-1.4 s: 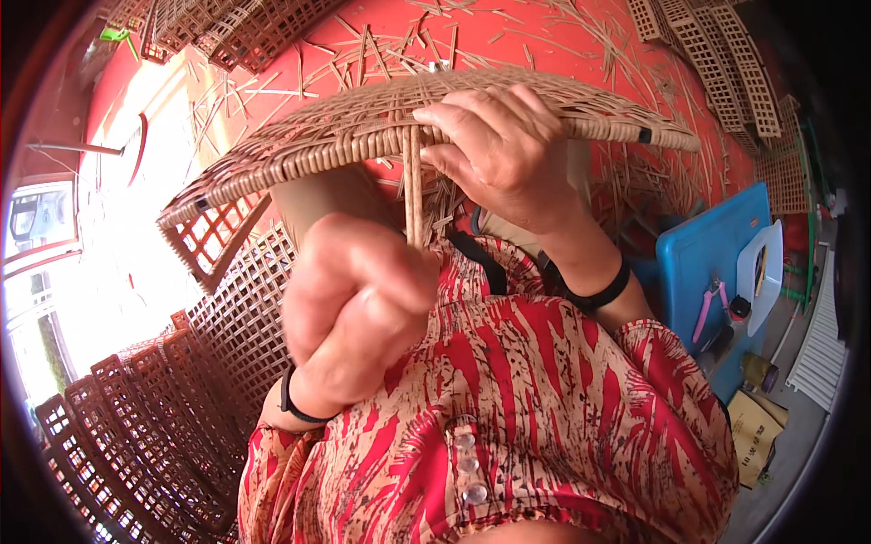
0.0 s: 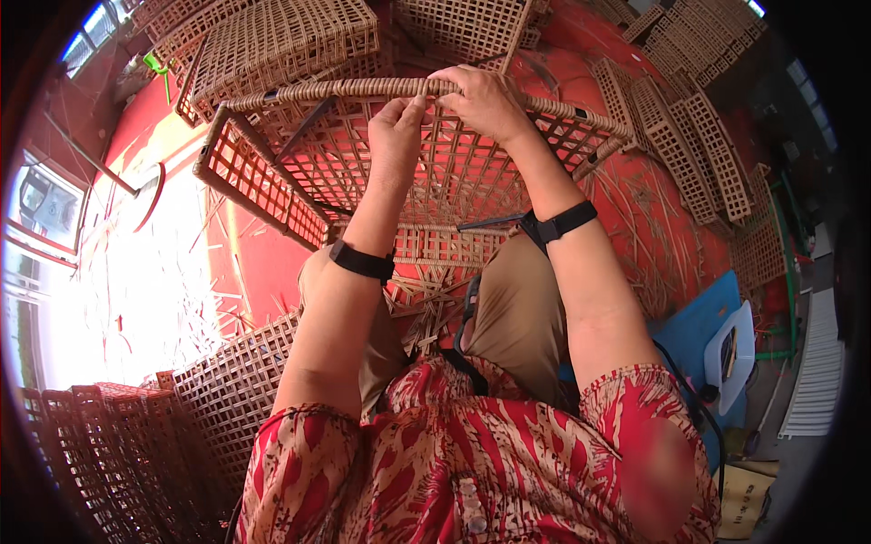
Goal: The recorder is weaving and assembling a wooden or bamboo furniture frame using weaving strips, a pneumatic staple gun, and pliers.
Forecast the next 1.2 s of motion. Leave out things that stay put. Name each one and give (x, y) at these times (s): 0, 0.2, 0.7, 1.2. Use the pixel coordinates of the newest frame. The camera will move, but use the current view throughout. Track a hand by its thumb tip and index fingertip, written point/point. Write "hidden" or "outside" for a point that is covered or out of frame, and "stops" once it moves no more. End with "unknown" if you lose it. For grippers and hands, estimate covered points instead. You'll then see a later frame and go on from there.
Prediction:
woven lattice furniture frame: (429, 156) (433, 157) (417, 160) (398, 169)
tan weaving strip: (422, 95) (423, 95) (435, 103) (439, 110)
left hand: (419, 96)/(428, 113) (421, 98)/(427, 115) (429, 105)/(434, 102) (435, 114)/(438, 106)
right hand: (438, 98)/(433, 78) (444, 93)/(432, 81) (452, 95)/(443, 88) (456, 102)/(448, 94)

